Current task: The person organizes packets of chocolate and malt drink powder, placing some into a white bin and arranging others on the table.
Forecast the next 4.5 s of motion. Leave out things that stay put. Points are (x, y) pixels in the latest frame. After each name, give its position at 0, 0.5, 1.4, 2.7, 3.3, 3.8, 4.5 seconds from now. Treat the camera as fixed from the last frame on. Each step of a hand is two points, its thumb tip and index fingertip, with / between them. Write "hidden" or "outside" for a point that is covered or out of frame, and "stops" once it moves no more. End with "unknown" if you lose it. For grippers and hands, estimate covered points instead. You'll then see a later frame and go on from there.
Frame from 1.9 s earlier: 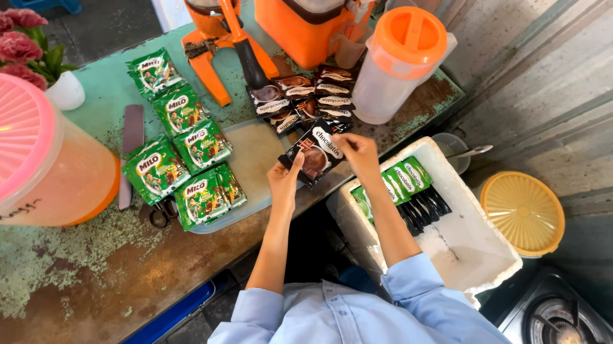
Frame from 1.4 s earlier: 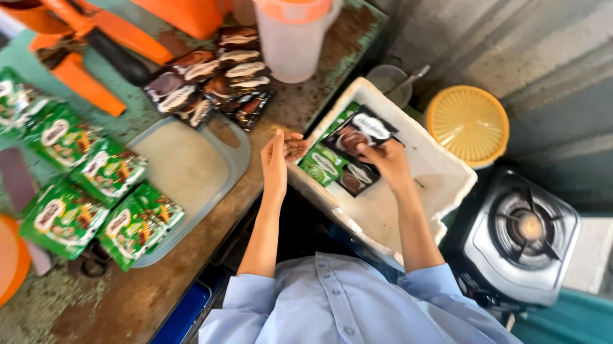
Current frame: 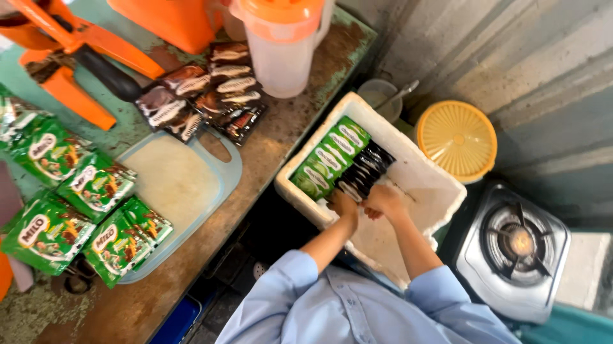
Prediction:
dark brown Chocolatos sachet: (349, 191) (347, 194) (341, 202) hidden hidden hidden hidden
dark brown Chocolatos sachet: (239, 122) (240, 123) (321, 160) (347, 192) (347, 193) (340, 196) (340, 193)
left hand: (336, 188)/(341, 187) (206, 153)/(220, 137) (304, 151)/(310, 149) (337, 180)/(334, 168) (342, 188)/(341, 176) (328, 201)/(331, 199) (330, 197)/(336, 194)
right hand: (358, 203)/(366, 211) (247, 95)/(249, 110) (330, 143)/(331, 155) (345, 202)/(348, 200) (346, 199)/(350, 198) (346, 195)/(355, 200) (351, 196)/(356, 197)

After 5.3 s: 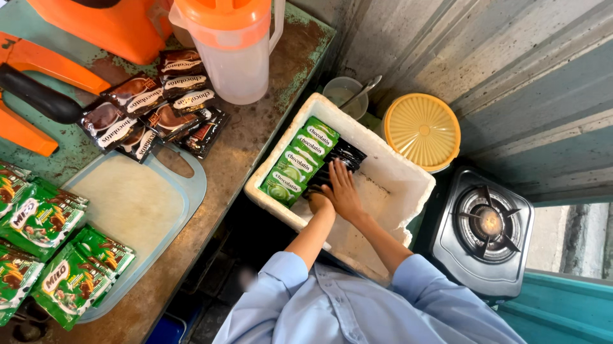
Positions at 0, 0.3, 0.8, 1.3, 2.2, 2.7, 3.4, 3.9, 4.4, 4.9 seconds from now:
dark brown Chocolatos sachet: (318, 191) (319, 194) (317, 196) (318, 195) (328, 193) (314, 203) (314, 203) (314, 203) (314, 203) hidden
dark brown Chocolatos sachet: (172, 121) (172, 121) (172, 121) (172, 121) (172, 121) (172, 121) (195, 156) (230, 175) (339, 177) (321, 199)
left hand: (310, 194)/(317, 189) (308, 197)/(315, 192) (306, 200)/(314, 195) (306, 197)/(312, 192) (313, 190)/(309, 198) (228, 145)/(244, 138) (183, 178)/(188, 187) (208, 170)/(210, 177) (280, 165)/(295, 160) (311, 202)/(317, 198)
right hand: (322, 191)/(331, 167) (329, 187)/(328, 176) (327, 189)/(328, 186) (324, 191)/(324, 188) (331, 181)/(331, 175) (266, 154)/(259, 149) (211, 139)/(202, 155) (233, 179)/(231, 169) (342, 186)/(343, 177) (323, 210)/(325, 207)

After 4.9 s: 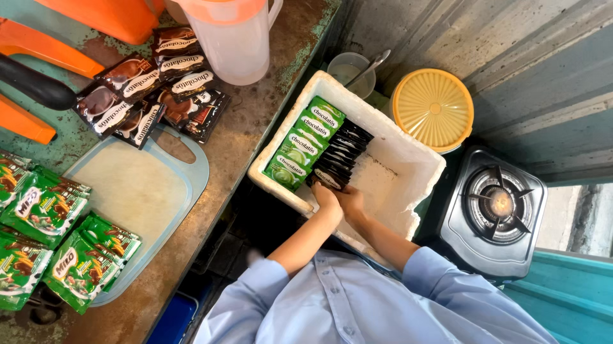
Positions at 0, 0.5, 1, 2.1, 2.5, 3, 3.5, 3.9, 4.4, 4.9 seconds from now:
dark brown Chocolatos sachet: (328, 179) (323, 179) (309, 190) (309, 190) hidden hidden hidden hidden hidden hidden
dark brown Chocolatos sachet: (180, 107) (180, 107) (180, 107) (242, 142) (341, 167) (322, 184) (321, 182) (316, 186) stops
dark brown Chocolatos sachet: (205, 117) (205, 117) (205, 117) (205, 117) (205, 117) (205, 117) (205, 117) (205, 117) (201, 140) (259, 139)
left hand: (317, 182)/(323, 177) (314, 174)/(322, 172) (291, 160)/(306, 155) (222, 141)/(226, 131) (301, 166)/(299, 148) (310, 182)/(322, 173) (319, 176)/(314, 174) (244, 142)/(238, 121) (178, 162)/(167, 139) (222, 152)/(209, 130)
right hand: (329, 190)/(331, 187) (326, 189)/(323, 183) (340, 162)/(339, 152) (258, 146)/(253, 127) (343, 176)/(348, 167) (323, 190)/(330, 187) (326, 192)/(332, 183) (286, 143)/(281, 133) (217, 193)/(202, 151) (276, 142)/(280, 142)

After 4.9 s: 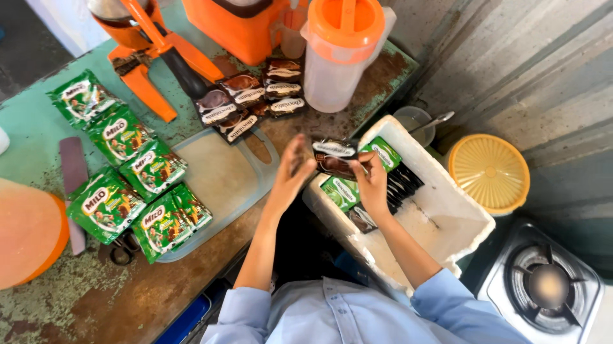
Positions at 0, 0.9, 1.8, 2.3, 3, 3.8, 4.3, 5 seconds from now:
dark brown Chocolatos sachet: (335, 158) (402, 184) (363, 214) (359, 213) (368, 203) hidden hidden hidden
dark brown Chocolatos sachet: (285, 106) (285, 106) (285, 106) (285, 106) (285, 106) (288, 108) (343, 168) (370, 213)
left hand: (308, 160)/(301, 141) (379, 179)/(381, 171) (354, 212)/(362, 212) (349, 212)/(357, 212) (358, 204)/(352, 210) (264, 168)/(279, 156) (326, 156)/(329, 160) (370, 220)/(370, 209)
right hand: (351, 163)/(353, 164) (406, 196)/(405, 188) (370, 219)/(374, 214) (377, 222)/(370, 209) (380, 220)/(375, 209) (303, 110)/(301, 112) (350, 160)/(348, 152) (367, 211)/(373, 210)

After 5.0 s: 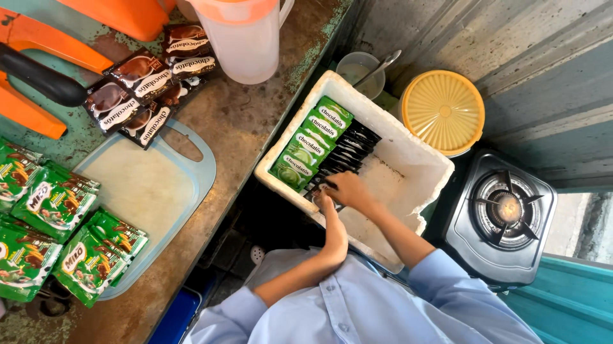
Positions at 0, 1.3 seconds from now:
dark brown Chocolatos sachet: (326, 191) (313, 190)
left hand: (326, 200)/(325, 186) (324, 182)/(330, 181)
right hand: (322, 189)/(329, 186) (314, 158)/(316, 159)

